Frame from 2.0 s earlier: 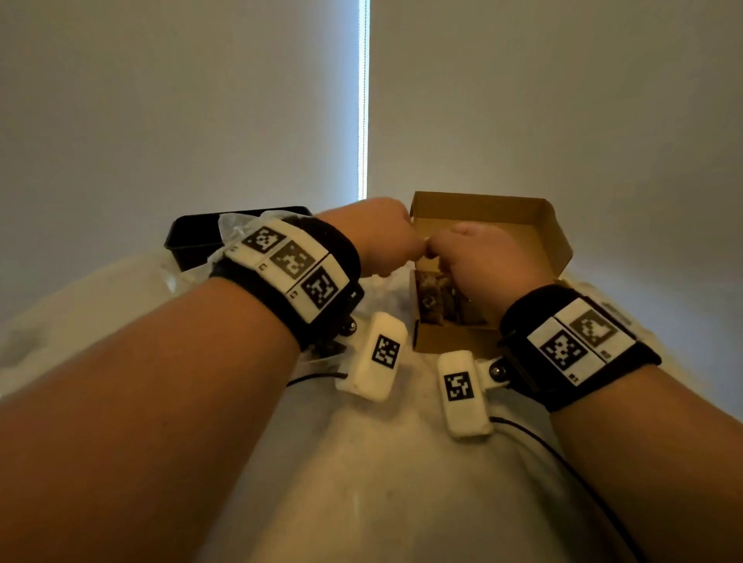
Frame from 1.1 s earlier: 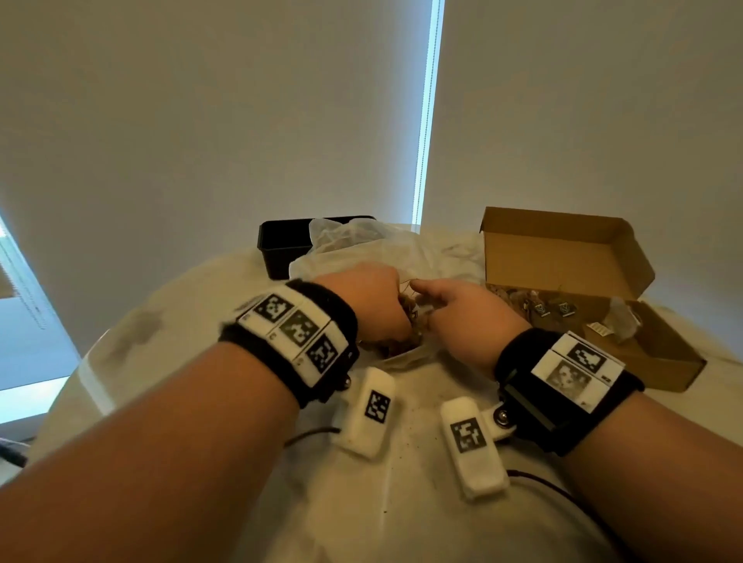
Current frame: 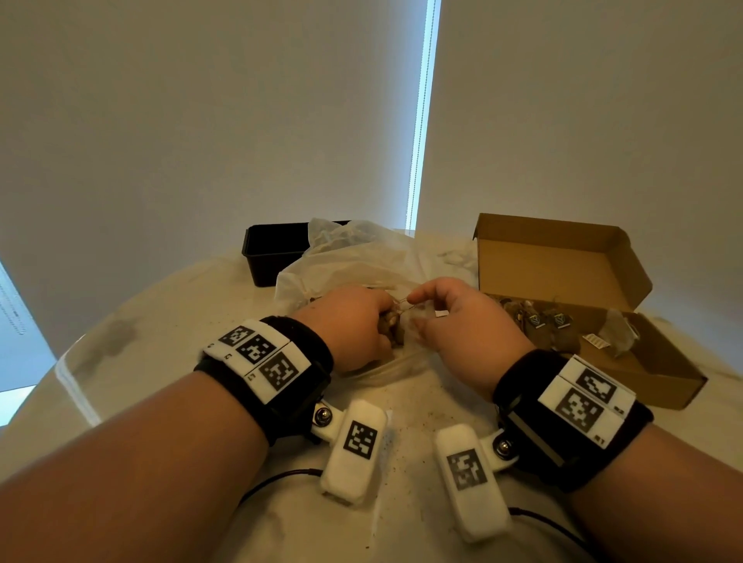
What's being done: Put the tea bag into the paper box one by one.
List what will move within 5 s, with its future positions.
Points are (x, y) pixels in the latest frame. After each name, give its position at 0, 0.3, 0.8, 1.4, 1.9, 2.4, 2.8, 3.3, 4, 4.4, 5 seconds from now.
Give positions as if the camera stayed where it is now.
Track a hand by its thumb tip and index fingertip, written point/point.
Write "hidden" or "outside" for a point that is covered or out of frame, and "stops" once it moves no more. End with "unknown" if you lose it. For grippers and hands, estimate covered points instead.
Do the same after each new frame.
bunch of brown tea bags: (390, 325) (402, 301) (399, 283) (393, 282) (392, 240) (509, 211) (470, 272) (472, 283) (452, 288) (457, 314) (457, 320)
brown tea bag with string: hidden hidden hidden hidden hidden hidden hidden hidden (519, 300) (541, 281) (563, 266)
left hand: (388, 338)/(390, 326) (397, 308)/(396, 308) (386, 272)/(407, 253) (376, 258)/(385, 239) (372, 216)/(396, 205) (485, 171)/(505, 168) (451, 252)/(471, 248) (459, 264)/(487, 260) (451, 251)/(455, 258) (469, 273)/(469, 283) (467, 283)/(465, 285)
right hand: (422, 320)/(407, 295) (431, 312)/(420, 275) (428, 319)/(412, 287) (425, 321)/(411, 289) (408, 326)/(402, 291) (503, 261)/(484, 257) (537, 274)/(517, 272) (482, 287)/(483, 288) (494, 263)/(495, 288) (529, 241)/(516, 254) (559, 216)/(542, 226)

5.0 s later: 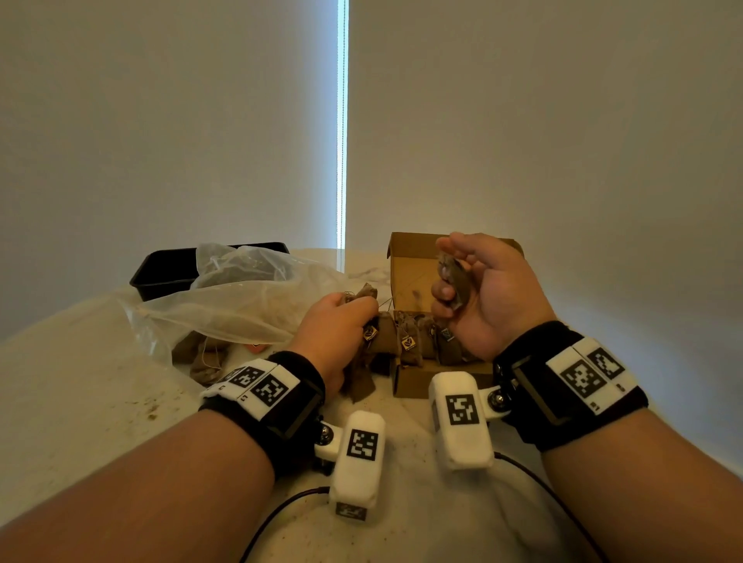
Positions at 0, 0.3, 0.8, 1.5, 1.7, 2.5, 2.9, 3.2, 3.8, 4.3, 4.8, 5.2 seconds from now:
bunch of brown tea bags: (369, 341) (374, 347) (352, 327) (361, 333) (377, 346) (402, 364) (402, 371) (401, 374) (402, 353) (393, 344) (386, 378) (382, 376)
brown tea bag with string: (456, 282) (464, 274) (491, 272) (495, 255) (479, 257) (470, 252) (473, 255) (472, 255) (447, 281) (418, 312) (427, 345) (426, 347)
left hand: (375, 304)/(376, 305) (408, 325)/(390, 308) (342, 290)/(339, 277) (348, 298)/(359, 286) (396, 296)/(396, 305) (413, 327)/(439, 322) (430, 347)/(440, 330) (440, 349)/(440, 331) (417, 303)/(424, 314) (402, 283)/(413, 303) (415, 331)/(409, 332) (410, 333)/(413, 333)
right hand: (447, 236)/(436, 245) (451, 248)/(455, 242) (484, 250)/(487, 248) (494, 224)/(500, 230) (476, 225)/(481, 229) (468, 221)/(471, 223) (471, 227)/(475, 231) (471, 226)/(475, 230) (447, 257)/(443, 253) (413, 302)/(413, 287) (421, 334)/(421, 321) (438, 340)/(435, 331)

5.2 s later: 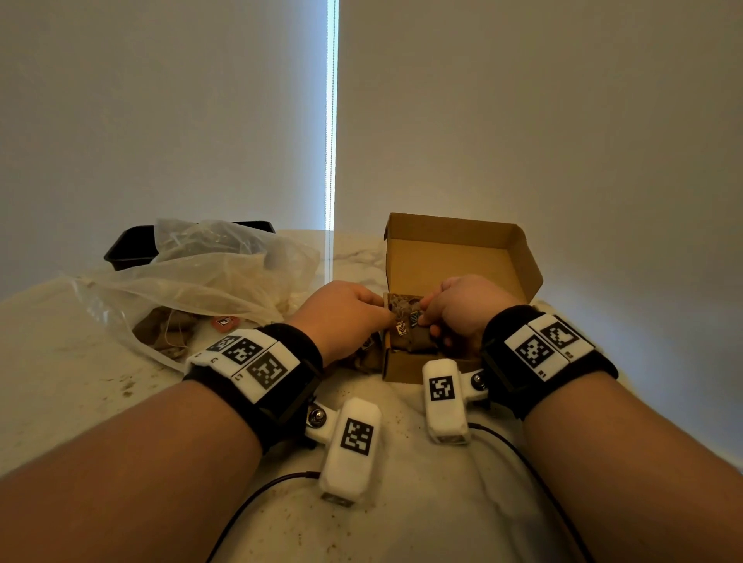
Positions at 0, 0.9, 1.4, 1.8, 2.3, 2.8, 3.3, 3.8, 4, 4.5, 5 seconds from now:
bunch of brown tea bags: (367, 354) (350, 304) (356, 319) (347, 321) (344, 323) (346, 324) (363, 339) (371, 347) (371, 347) (366, 330) (368, 331)
brown tea bag with string: hidden hidden hidden (405, 280) (433, 248) (445, 230) (438, 222) (441, 225) (437, 226) (423, 254) (408, 286)
left hand: (396, 311)/(399, 311) (332, 232)/(360, 253) (364, 262)/(373, 278) (337, 258)/(340, 261) (323, 269)/(334, 256) (337, 262)/(346, 254) (398, 289)/(400, 289) (402, 321)/(414, 302) (415, 311)/(417, 302) (387, 266)/(400, 274) (393, 268)/(404, 281)
right hand: (424, 320)/(422, 310) (371, 269)/(375, 282) (362, 289)/(362, 292) (405, 269)/(393, 271) (433, 233)/(413, 227) (448, 216)/(426, 206) (444, 200)/(415, 195) (447, 201)/(430, 191) (443, 203)/(429, 193) (422, 248)/(429, 227) (394, 273)/(397, 266)

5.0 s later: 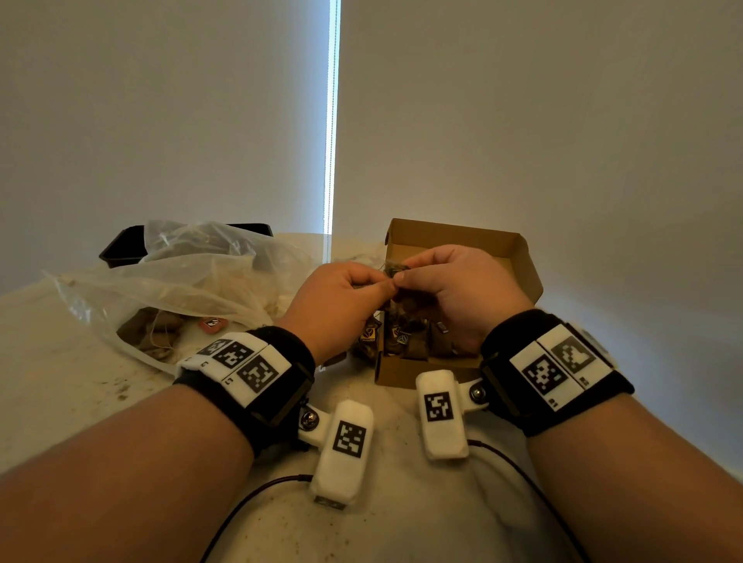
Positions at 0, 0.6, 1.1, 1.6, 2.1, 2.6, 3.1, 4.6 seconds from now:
bunch of brown tea bags: (368, 337) (368, 361) (363, 350) (349, 307) (345, 290) (324, 302) (323, 310) (384, 339)
brown tea bag with string: (409, 291) (433, 335) (429, 333) hidden hidden hidden hidden hidden
brown tea bag with string: hidden hidden hidden hidden (387, 307) (425, 296) (450, 284) (461, 241)
left hand: (394, 274)/(404, 286) (399, 326)/(400, 304) (384, 300)/(391, 299) (348, 241)/(352, 241) (345, 233)/(351, 245) (317, 255)/(322, 245) (317, 262)/(322, 253) (418, 302)/(427, 303)
right hand: (394, 279)/(397, 271) (444, 330)/(445, 327) (428, 296)/(432, 316) (390, 289)/(387, 290) (379, 292)/(379, 300) (412, 270)/(399, 285) (425, 252)/(436, 261) (452, 198)/(452, 210)

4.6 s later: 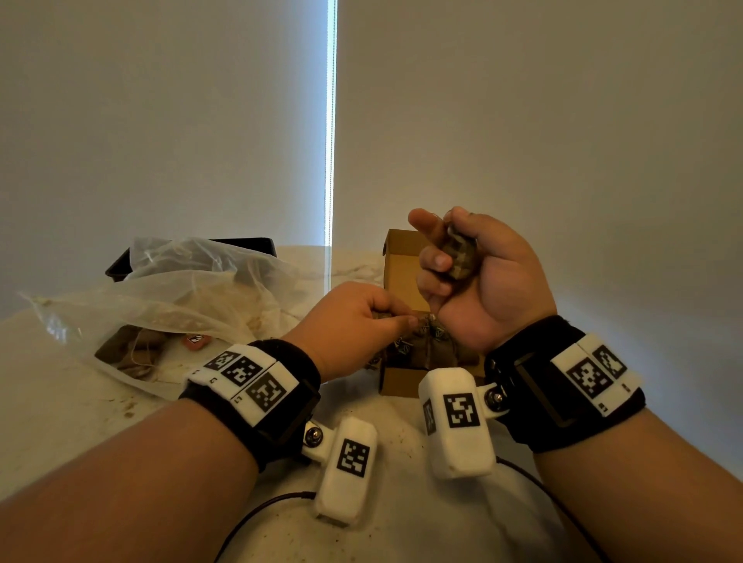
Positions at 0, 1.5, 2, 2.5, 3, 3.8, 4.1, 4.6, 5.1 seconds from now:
bunch of brown tea bags: (385, 352) (374, 338) (366, 380) (363, 355) (347, 303) (320, 294) (320, 304) (332, 327) (345, 335)
brown tea bag with string: (459, 254) (420, 293) (471, 338) (467, 340) hidden hidden hidden hidden hidden
brown tea bag with string: hidden hidden hidden hidden hidden (402, 331) (424, 317) (434, 275) (441, 266)
left hand: (418, 314)/(427, 315) (398, 277)/(404, 284) (406, 337)/(404, 309) (395, 289)/(390, 301) (342, 245)/(355, 257) (317, 272)/(312, 272) (316, 281)/(315, 284) (335, 299)/(335, 301) (371, 282)/(376, 292)
right hand: (449, 213)/(449, 225) (405, 281)/(393, 276) (458, 321)/(464, 321) (458, 308)/(467, 319) (371, 303)/(374, 309) (398, 322)/(372, 324) (421, 316)/(400, 315) (432, 278)/(409, 261) (440, 266)/(417, 247)

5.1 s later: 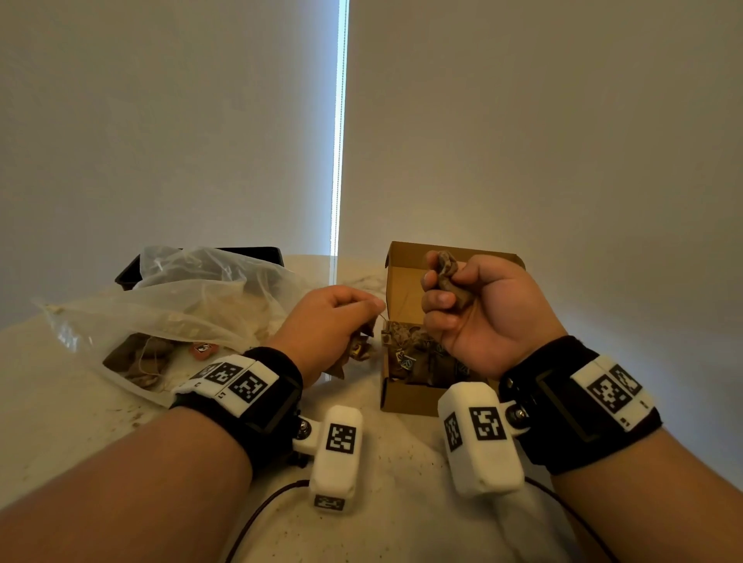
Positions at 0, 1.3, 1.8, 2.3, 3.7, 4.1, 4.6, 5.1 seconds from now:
bunch of brown tea bags: (354, 347) (373, 352) (381, 355) (376, 359) (362, 355) (354, 355) stops
brown tea bag with string: (453, 281) (486, 272) (435, 323) (436, 325) hidden hidden hidden hidden
left hand: (381, 295)/(386, 304) (380, 297)/(402, 317) (410, 294)/(420, 327) (411, 290)/(418, 331) (366, 293)/(380, 320) (337, 292)/(370, 321) (327, 290)/(375, 324) (346, 298)/(357, 329)
right hand: (452, 281)/(429, 261) (477, 252)/(463, 253) (417, 298)/(412, 296) (417, 301)/(415, 302) (417, 311)/(423, 315) (387, 328)/(378, 324) (365, 350)/(351, 333) (369, 324)/(366, 328)

